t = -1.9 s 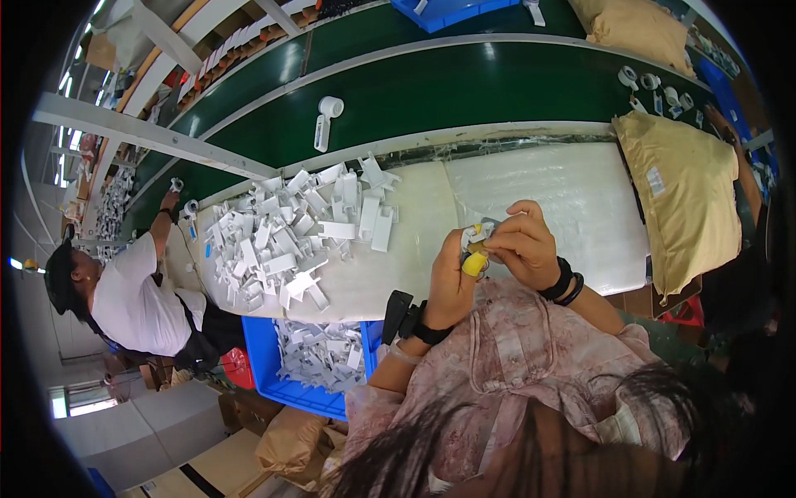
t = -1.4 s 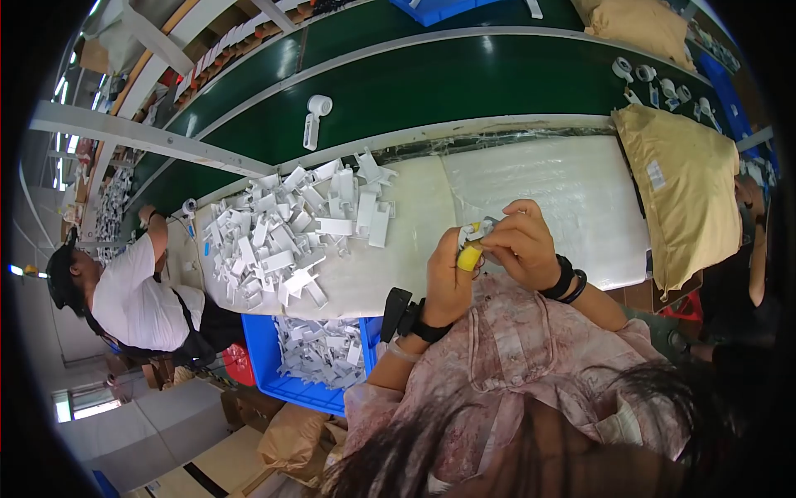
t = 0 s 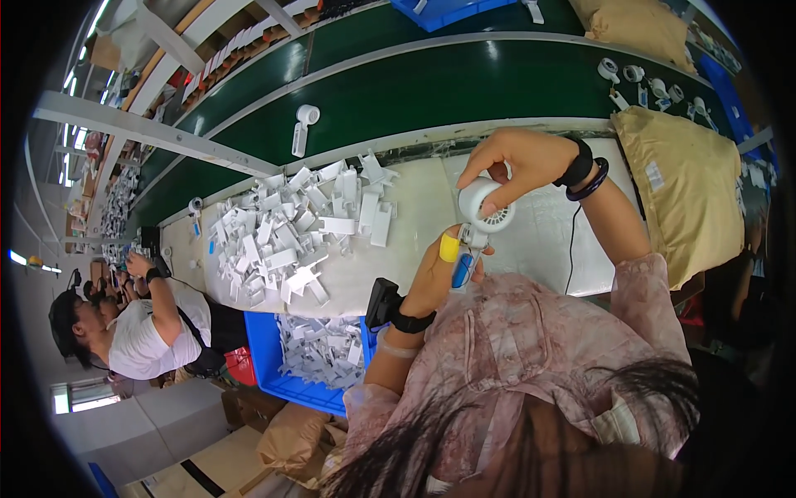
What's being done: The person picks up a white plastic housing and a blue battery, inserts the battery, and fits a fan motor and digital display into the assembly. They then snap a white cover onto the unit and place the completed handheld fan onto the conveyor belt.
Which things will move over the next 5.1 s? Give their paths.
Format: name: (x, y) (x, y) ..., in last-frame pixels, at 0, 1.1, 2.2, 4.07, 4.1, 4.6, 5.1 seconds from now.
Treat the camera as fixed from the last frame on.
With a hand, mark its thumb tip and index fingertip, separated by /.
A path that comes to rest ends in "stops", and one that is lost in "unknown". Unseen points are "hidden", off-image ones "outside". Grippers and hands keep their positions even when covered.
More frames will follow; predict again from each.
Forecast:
white handheld fan with blue battery: (479, 227) (357, 238) (350, 268) (361, 246) (362, 246) (364, 246) (369, 245)
white plastic handle cover: (381, 224) (381, 224) (394, 224) (365, 267) (366, 268) (368, 261) (368, 260)
left hand: (455, 233)/(481, 229) (344, 229)/(344, 217) (335, 264)/(336, 255) (353, 242)/(347, 233) (354, 241)/(347, 233) (358, 241)/(351, 232) (363, 238)/(355, 229)
right hand: (492, 216)/(467, 189) (457, 242)/(457, 239) (424, 234)/(415, 216) (420, 273)/(405, 241) (419, 275)/(405, 244) stops

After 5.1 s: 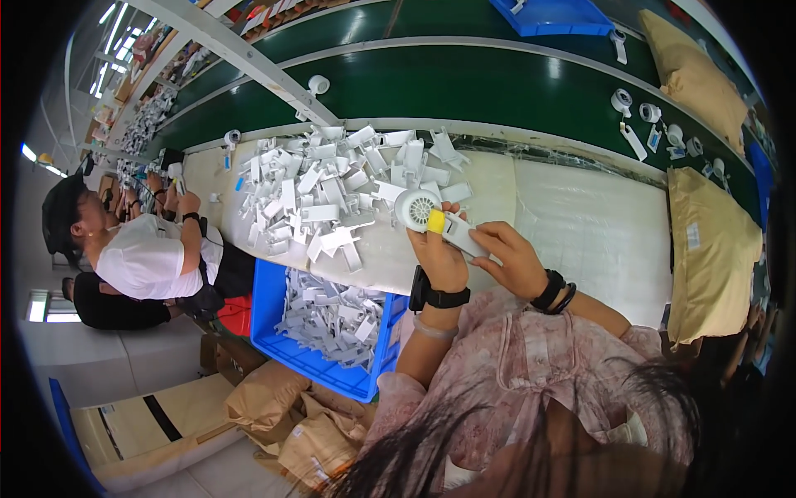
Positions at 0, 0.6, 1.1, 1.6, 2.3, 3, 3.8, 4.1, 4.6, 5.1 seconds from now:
white handheld fan with blue battery: (438, 222) (438, 219) (436, 219) (446, 218) (462, 224) (448, 218) (456, 217) (463, 216) stops
white plastic handle cover: (465, 235) (466, 235) (473, 231) (465, 263) (487, 253) (510, 243) (481, 236) (485, 241) stops
left hand: (435, 213)/(425, 201) (432, 211)/(427, 198) (429, 211)/(426, 194) (437, 212)/(444, 199) (464, 213)/(462, 199) (446, 209)/(442, 195) (451, 210)/(445, 193) (464, 213)/(448, 192) (466, 210)/(449, 183) (470, 214)/(459, 180)
right hand: (478, 264)/(474, 233) (477, 266)/(474, 233) (486, 258)/(483, 225) (491, 289)/(462, 242) (525, 276)/(471, 244) (519, 281)/(502, 241) (486, 266)/(488, 220) (484, 266)/(487, 221) (493, 249)/(483, 252) (488, 269)/(484, 260)

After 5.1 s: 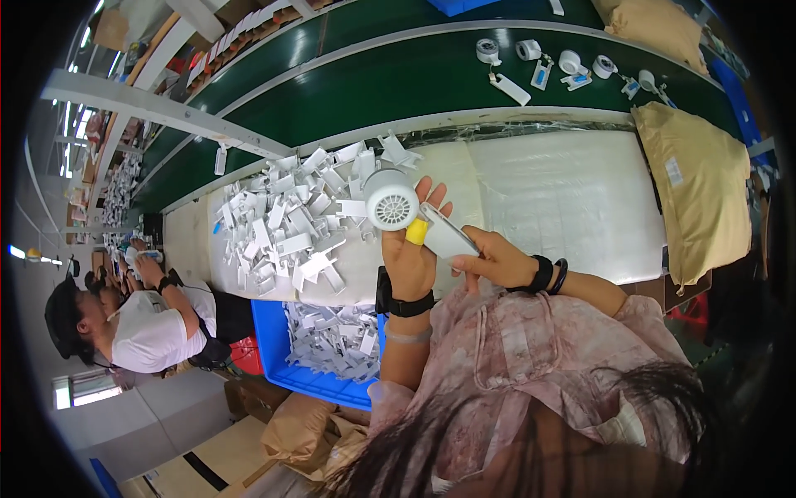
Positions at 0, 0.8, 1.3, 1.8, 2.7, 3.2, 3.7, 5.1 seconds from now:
left hand: (421, 215)/(404, 183) (413, 218)/(402, 193) (414, 220)/(402, 193) (419, 223)/(406, 192) (438, 227)/(415, 193) (421, 224)/(408, 196) (414, 220)/(402, 194) (421, 212)/(417, 199)
right hand: (456, 263)/(452, 255) (455, 268)/(457, 232) (462, 262)/(458, 244) (462, 261)/(456, 210) (460, 254)/(455, 219) (474, 270)/(468, 239) (471, 266)/(466, 242) (464, 258)/(470, 217)

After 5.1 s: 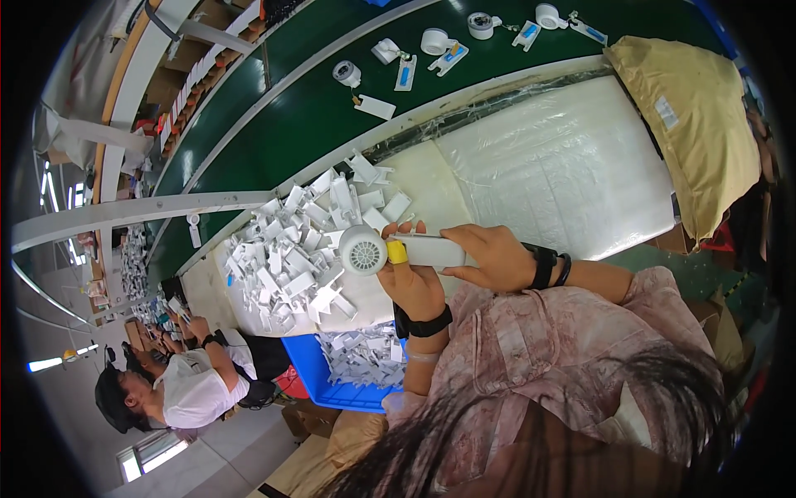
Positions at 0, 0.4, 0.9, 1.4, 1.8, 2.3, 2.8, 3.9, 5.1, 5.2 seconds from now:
white handheld fan with blue battery: (396, 250) (393, 254) (393, 253) (395, 240) (447, 220) (446, 251) (447, 260) (453, 243) (451, 217) (447, 216)
white plastic handle cover: (432, 251) (431, 256) (431, 257) (432, 254) (446, 240) (448, 282) (450, 287) (453, 273) (448, 249) (446, 246)
left hand: (393, 244)/(387, 229) (394, 245)/(389, 232) (391, 247)/(377, 227) (409, 234)/(384, 217) (457, 239)/(433, 201) (467, 260)/(479, 243) (475, 268)/(483, 249) (469, 262)/(478, 244) (461, 242)/(469, 225) (466, 243)/(458, 218)
right hand: (450, 275)/(445, 234) (448, 278)/(446, 248) (447, 270)/(442, 267) (454, 272)/(445, 249) (465, 224)/(457, 197) (502, 211)/(460, 196) (510, 208)/(460, 199) (503, 202)/(459, 197) (498, 189)/(461, 186) (493, 188)/(460, 185)

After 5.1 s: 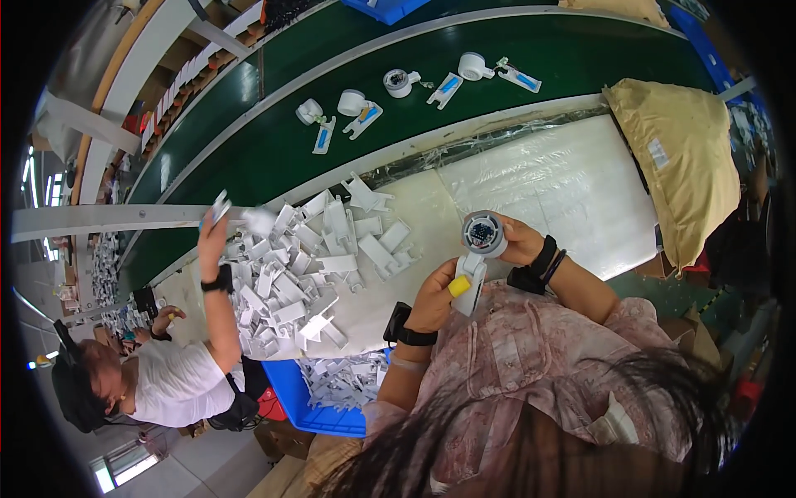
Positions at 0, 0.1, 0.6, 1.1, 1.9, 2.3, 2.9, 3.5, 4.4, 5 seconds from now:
white handheld fan with blue battery: (476, 256) (472, 255) (364, 211) (243, 154) (233, 186) stops
white plastic handle cover: (468, 286) (464, 283) (370, 234) (309, 215) (244, 195) stops
white handheld fan with blue battery: (318, 123) (318, 123) (318, 123) (318, 123) (226, 139) (424, 208) (561, 288) (554, 302) (576, 309) (575, 301)
left hand: (467, 275)/(473, 258) (471, 276)/(463, 250) (391, 236)/(390, 225) (272, 167)/(265, 173) (311, 146)/(305, 144) (419, 229)/(424, 207) (477, 255)/(474, 226) (484, 254)/(490, 239) (513, 280)/(519, 251) (530, 278)/(518, 246)
right hand: (508, 226)/(467, 219) (503, 225)/(465, 218) (484, 217)/(468, 223) (492, 223)/(486, 231) (489, 222)/(484, 229) (472, 221)/(460, 198) (522, 271)/(514, 267) (525, 256)/(525, 252) (530, 271)/(536, 267) (535, 269)/(540, 267)

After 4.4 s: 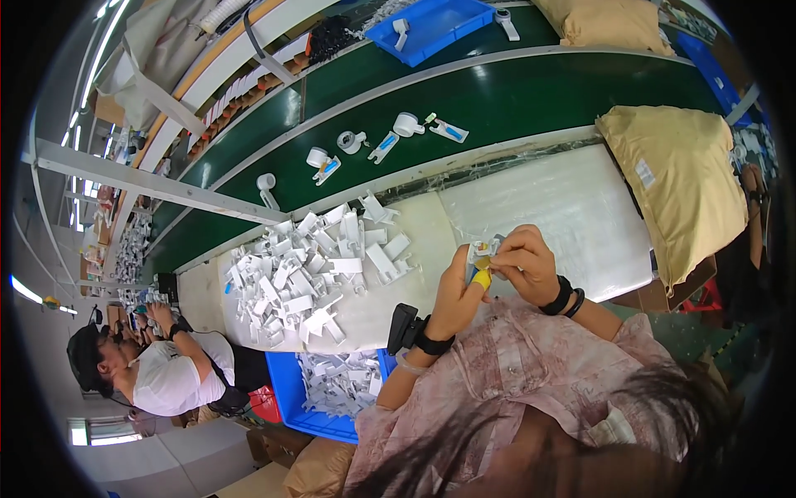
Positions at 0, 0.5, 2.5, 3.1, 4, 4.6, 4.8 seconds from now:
white handheld fan with blue battery: (485, 256) (488, 254) (471, 250) (489, 143) (469, 123) stops
white handheld fan with blue battery: (323, 164) (323, 164) (323, 164) (323, 164) (340, 186) (442, 269) (446, 290)
left hand: (480, 276)/(486, 251) (493, 273)/(486, 247) (470, 261)/(480, 259) (312, 204)/(302, 204) (374, 216)/(377, 209) (455, 265)/(450, 248) (462, 288)/(463, 270)
right hand: (495, 268)/(496, 261) (499, 266)/(498, 259) (486, 261)/(486, 257) (506, 136)/(507, 135) (414, 206)/(402, 189) (464, 258)/(463, 255) (475, 270)/(471, 270)

